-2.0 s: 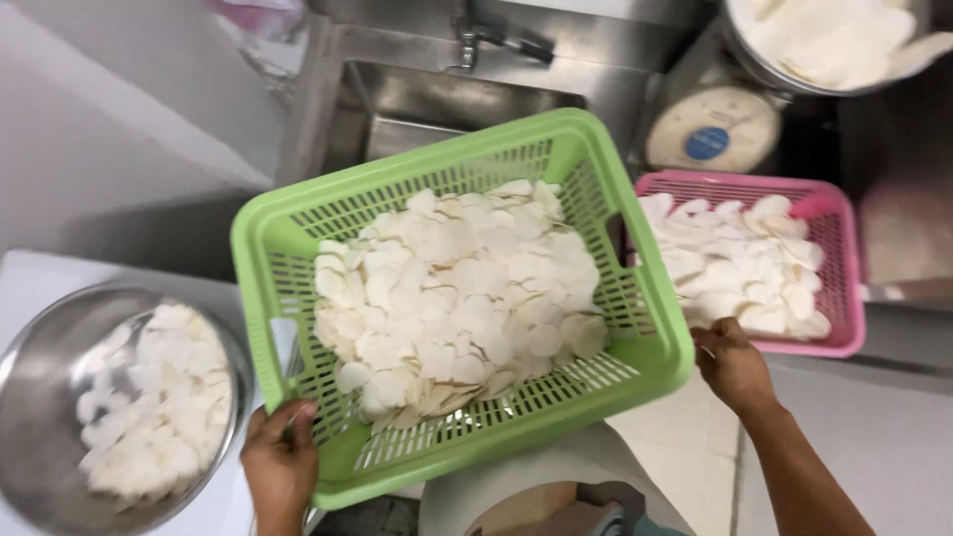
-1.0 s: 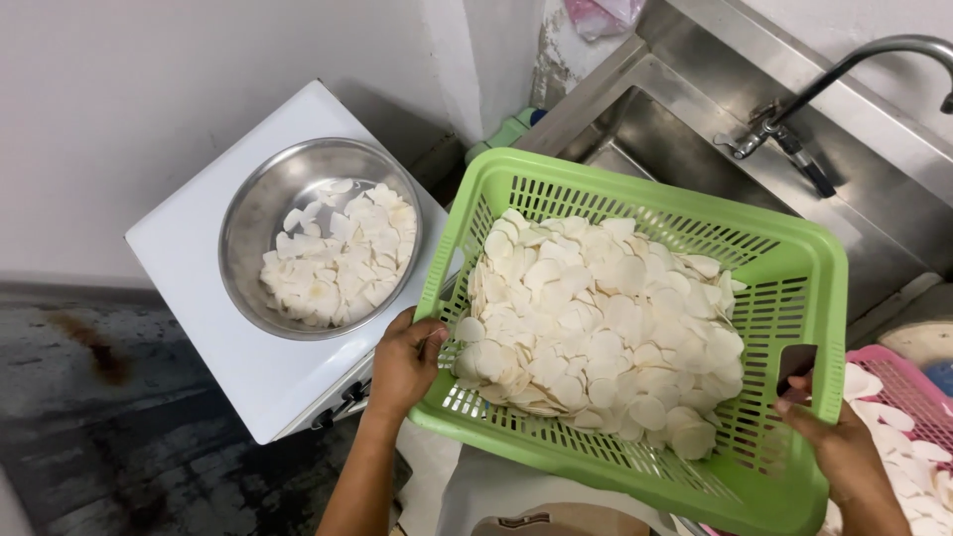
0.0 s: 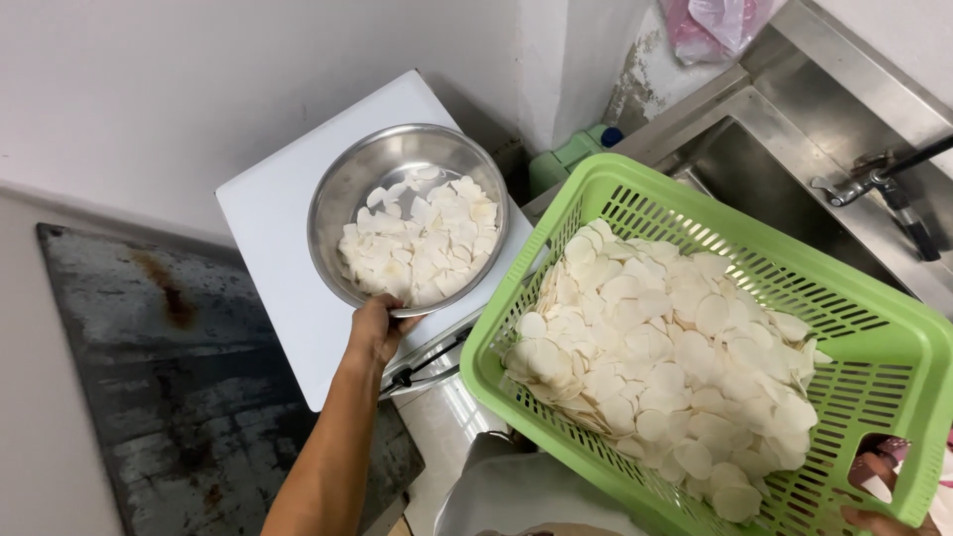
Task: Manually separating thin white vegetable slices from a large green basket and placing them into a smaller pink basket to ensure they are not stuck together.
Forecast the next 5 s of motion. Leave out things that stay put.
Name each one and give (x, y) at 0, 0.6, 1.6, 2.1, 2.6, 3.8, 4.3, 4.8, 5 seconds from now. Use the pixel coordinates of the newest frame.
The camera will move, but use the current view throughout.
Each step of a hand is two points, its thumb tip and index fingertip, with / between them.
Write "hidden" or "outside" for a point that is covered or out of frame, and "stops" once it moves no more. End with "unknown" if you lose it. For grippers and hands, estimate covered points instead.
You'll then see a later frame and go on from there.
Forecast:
large green plastic basket: hidden (674, 409) (699, 420) (665, 369) (624, 308) (215, 226) (215, 226) (332, 226) (334, 225)
steel bowl with white slices: (408, 219) (580, 131) (607, 361) (618, 332) (446, 276) (449, 152) (723, 283) (673, 318) (653, 293)
left hand: (399, 299)/(394, 303) (511, 244)/(502, 243) (523, 306)/(511, 295) (497, 314)/(492, 308) (298, 225)/(318, 253) (292, 144)/(296, 195) (408, 187)/(410, 219) (412, 352)/(432, 314) (408, 350)/(433, 312)

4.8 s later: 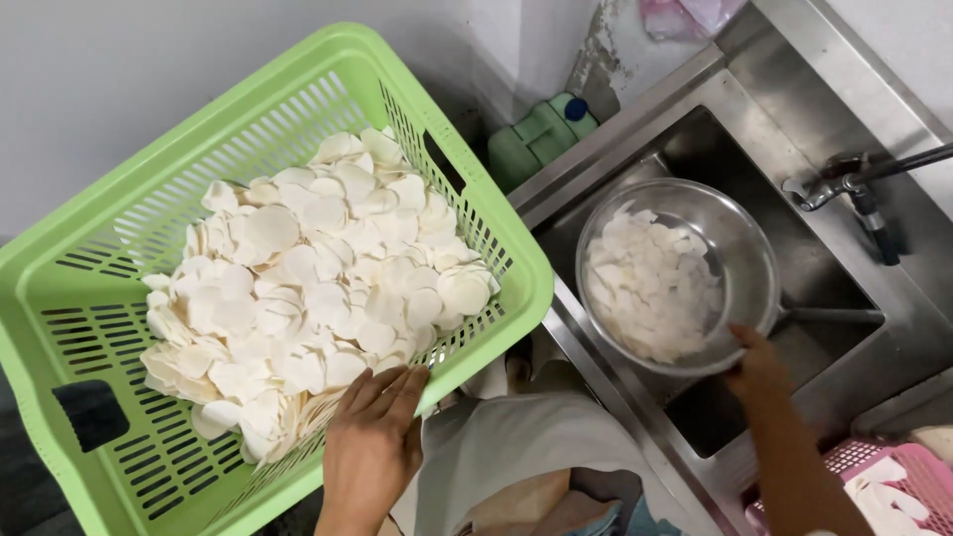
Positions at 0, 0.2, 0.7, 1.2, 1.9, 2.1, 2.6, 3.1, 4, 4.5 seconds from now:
steel bowl with white slices: (677, 275) (653, 249) (617, 232) (424, 234) stops
thin white vegetable slice: hidden hidden hidden hidden hidden hidden hidden hidden (256, 294) (219, 306)
left hand: (409, 414)/(423, 369) (405, 413)/(424, 367) (438, 399)/(431, 361) (309, 429)/(301, 390) (325, 483)/(313, 438) (247, 409)/(260, 372) (255, 351)/(251, 317) (239, 344)/(248, 322) (250, 319)/(259, 293) (218, 305)/(220, 299)
right hand: (726, 323)/(726, 318) (676, 307)/(680, 302) (644, 289)/(657, 311) (561, 221)/(552, 207) (416, 317)/(433, 313) (349, 256)/(348, 247) (309, 295)/(305, 288) (288, 337)/(271, 311) (273, 292)/(269, 273) (268, 257)/(264, 241)

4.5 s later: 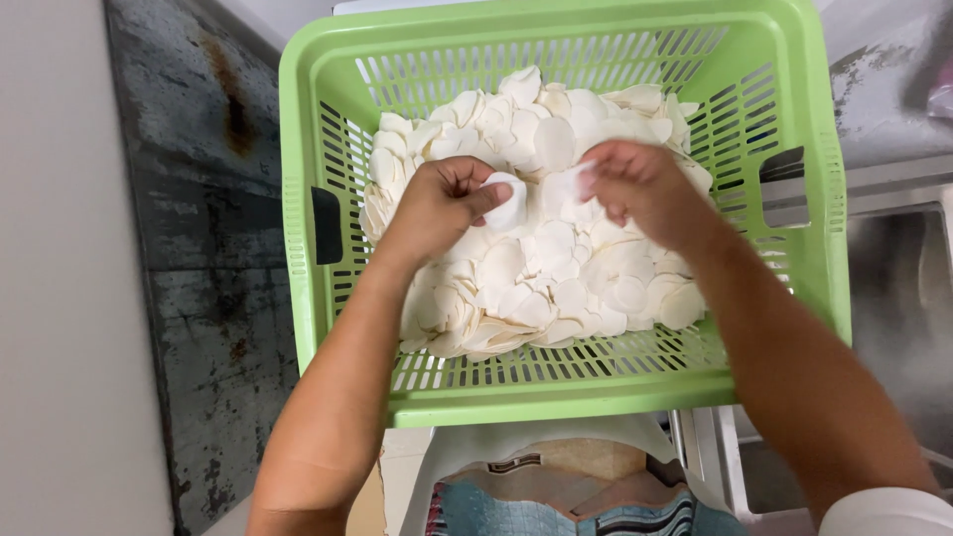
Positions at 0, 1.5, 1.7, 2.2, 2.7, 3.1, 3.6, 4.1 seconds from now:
small clump of white slices: hidden hidden hidden hidden hidden hidden (552, 233) (541, 212)
thin white vegetable slice: hidden hidden hidden hidden hidden (647, 237) (696, 216) (649, 197)
left hand: (507, 201)/(503, 194) (544, 238)/(544, 218) (553, 237)/(547, 225) (540, 247)/(544, 234) (584, 213)/(608, 188) (577, 204)/(594, 185) (551, 220)/(544, 197) (547, 218)/(546, 206)
right hand: (587, 185)/(584, 164) (560, 232)/(552, 232) (641, 213)/(632, 211) (849, 313)/(846, 304) (657, 232)/(647, 199) (634, 251)/(622, 239) (670, 185)/(668, 166) (659, 188)/(668, 169)

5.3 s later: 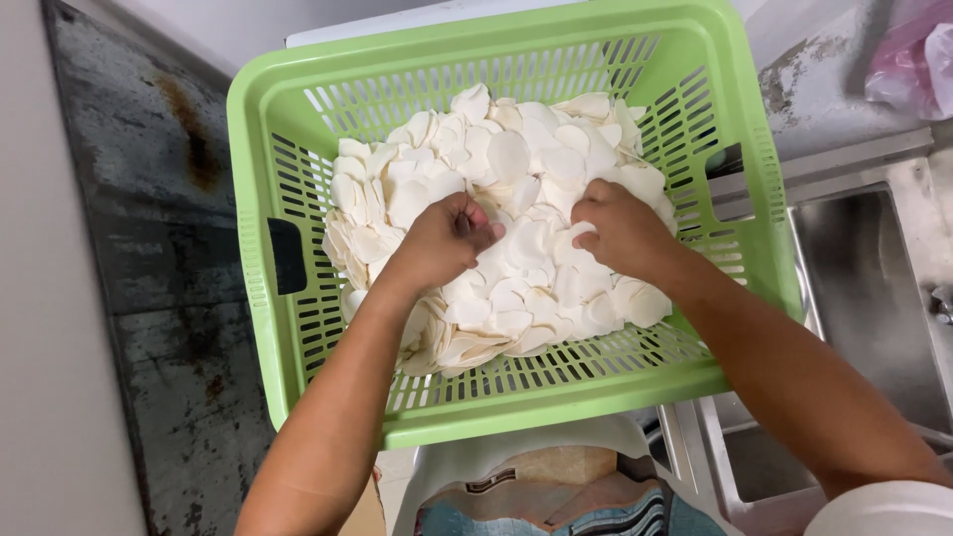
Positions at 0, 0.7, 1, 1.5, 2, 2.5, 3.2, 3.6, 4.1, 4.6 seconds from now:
small bunch of white slices: hidden hidden hidden hidden (602, 212) (588, 162) (524, 206) (523, 211) (542, 215) (601, 248)
left hand: (490, 236)/(484, 231) (510, 268)/(520, 243) (518, 273)/(531, 236) (462, 219)/(467, 211) (504, 199)/(502, 204) (521, 193)/(515, 168) (489, 200)/(473, 212) (502, 212)/(498, 220) (480, 224)/(480, 215) (562, 268)/(561, 245)
right hand: (580, 240)/(573, 221) (584, 224)/(571, 210) (561, 258)/(560, 239) (586, 287)/(556, 252) (592, 213)/(587, 198) (574, 188)/(574, 156) (526, 211)/(525, 191) (523, 220)/(520, 205) (548, 216)/(550, 223) (595, 243)/(599, 253)

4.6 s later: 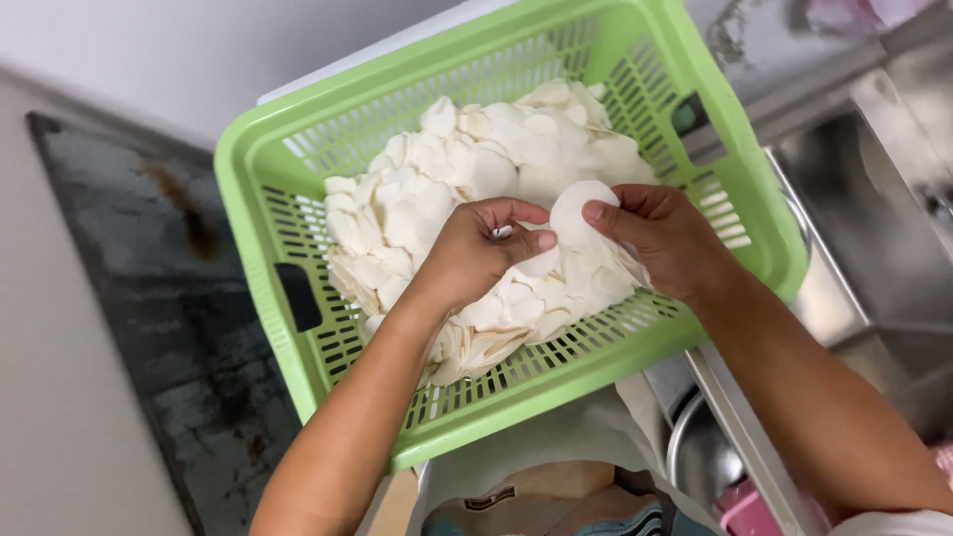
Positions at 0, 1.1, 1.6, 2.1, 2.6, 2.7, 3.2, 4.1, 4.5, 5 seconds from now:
small bunch of white slices: (585, 216) outside hidden hidden hidden hidden hidden hidden hidden hidden
handful of white slices: hidden hidden hidden hidden hidden hidden hidden (493, 331) (526, 195) (514, 193)
left hand: (554, 243)/(548, 223) outside (931, 412)/(898, 427) (422, 330)/(409, 290) (454, 299)/(449, 265) (476, 322)/(468, 293) (500, 361)/(481, 332) (471, 322)/(475, 316) (487, 200)/(483, 196) (513, 193)/(495, 175)
right hand: (578, 212)/(585, 221) outside outside (812, 329)/(816, 302) (568, 296)/(561, 261) (539, 302)/(530, 268) (517, 351)/(509, 342) (513, 332)/(506, 321) (535, 185)/(516, 158) (534, 162)/(512, 177)

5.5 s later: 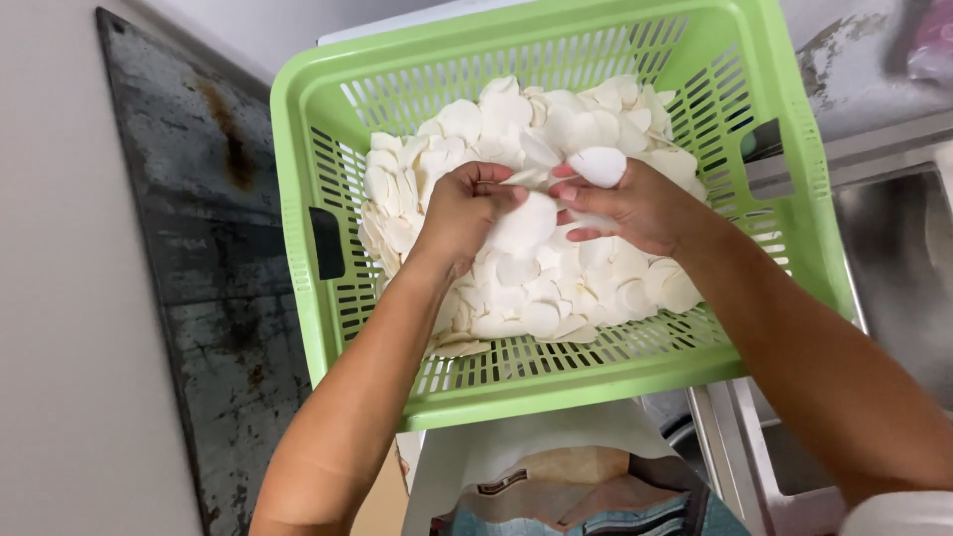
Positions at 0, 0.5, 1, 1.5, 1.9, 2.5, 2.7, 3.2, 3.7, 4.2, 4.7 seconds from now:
handful of white slices: (593, 170) (591, 199) (591, 167) (555, 209) (555, 196) (549, 196) (582, 181) (586, 186) (567, 209) (579, 260) (590, 277)
small stack of round white slices: (521, 220) (522, 202) (519, 213) (526, 227) (519, 233) (518, 231) (508, 235) (509, 222) (517, 197) hidden hidden
left hand: (525, 201)/(511, 178) (529, 208)/(519, 194) (533, 215)/(527, 199) (529, 222)/(532, 221) (551, 212)/(544, 216) (530, 213)/(538, 202) (514, 233)/(522, 198) (520, 224)/(523, 186) (527, 189)/(539, 171) (518, 255)/(521, 241) (516, 264)/(518, 251)
right hand: (568, 194)/(557, 173) (578, 182)/(574, 162) (596, 178)/(601, 149) (550, 203)/(549, 191) (563, 189)/(589, 195) (545, 192)/(545, 186) (576, 181)/(577, 184) (567, 197)/(567, 183) (549, 210)/(550, 198) (574, 278)/(559, 256) (595, 287)/(574, 277)

